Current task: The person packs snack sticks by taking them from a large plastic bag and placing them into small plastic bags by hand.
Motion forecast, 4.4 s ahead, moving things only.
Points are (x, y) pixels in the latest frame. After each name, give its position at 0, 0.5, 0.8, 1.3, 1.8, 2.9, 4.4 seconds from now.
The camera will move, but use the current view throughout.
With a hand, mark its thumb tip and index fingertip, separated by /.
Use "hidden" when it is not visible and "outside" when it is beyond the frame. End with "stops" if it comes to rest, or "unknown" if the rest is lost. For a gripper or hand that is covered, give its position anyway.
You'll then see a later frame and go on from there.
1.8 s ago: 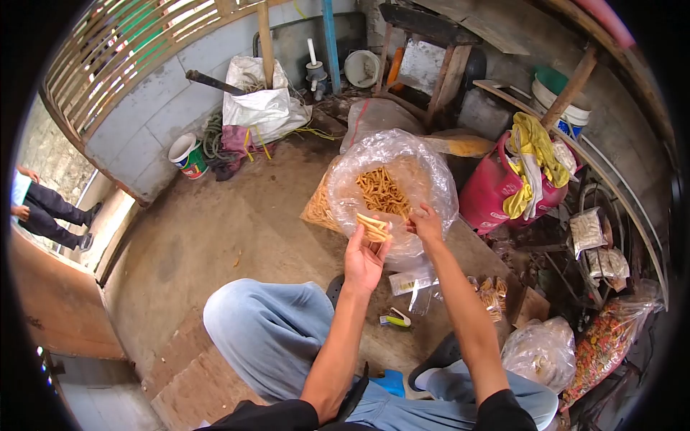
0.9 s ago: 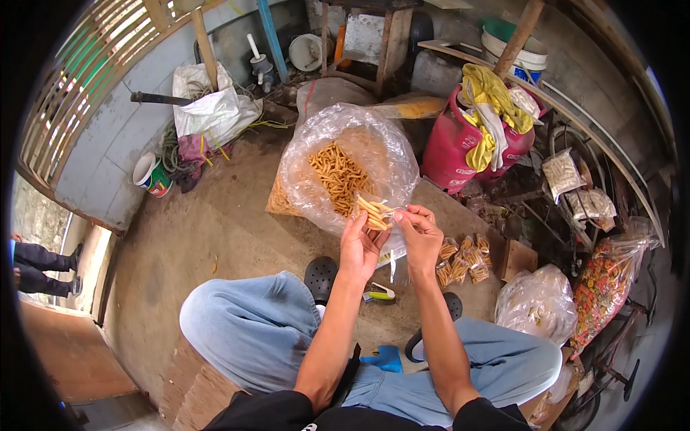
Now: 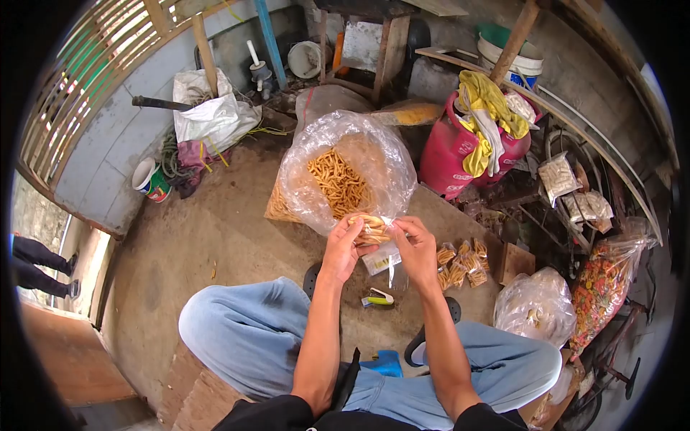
small clear plastic bag of snack sticks: (372, 230) (365, 227) (362, 225) (318, 225) (316, 223) (347, 229) (379, 229)
left hand: (361, 221)/(367, 213) (353, 215)/(360, 213) (344, 212)/(354, 211) (299, 218)/(306, 216) (296, 217)/(306, 216) (322, 217)/(334, 213) (380, 235)/(378, 213)
right hand: (394, 228)/(392, 223) (378, 236)/(377, 217) (386, 224)/(382, 217) (358, 199)/(359, 197) (326, 187)/(327, 185) (400, 219)/(399, 211) (402, 224)/(401, 215)

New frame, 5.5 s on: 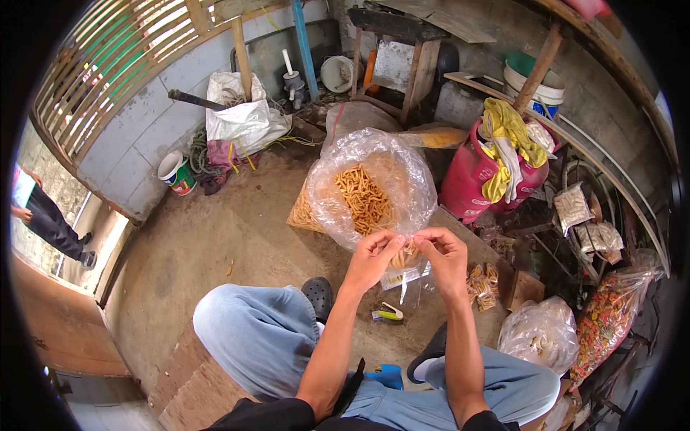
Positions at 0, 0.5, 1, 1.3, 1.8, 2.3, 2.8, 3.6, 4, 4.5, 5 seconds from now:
left hand: (400, 239)/(404, 239) (397, 237)/(402, 233) (400, 241)/(400, 237) (399, 240)/(399, 234) (407, 245)/(410, 239) (408, 239)/(411, 237) (408, 232)/(410, 235) (406, 226)/(416, 235) (411, 236)/(413, 237) (392, 230)/(394, 234) (391, 233)/(397, 235)
right hand: (419, 239)/(419, 234) (407, 246)/(409, 240) (416, 238)/(416, 233) (404, 252)/(406, 242) (419, 241)/(415, 237) (419, 241)/(418, 236) (424, 233)/(419, 233) (433, 230)/(428, 233) (431, 230)/(425, 232) (406, 238)/(405, 231) (405, 240)/(404, 229)

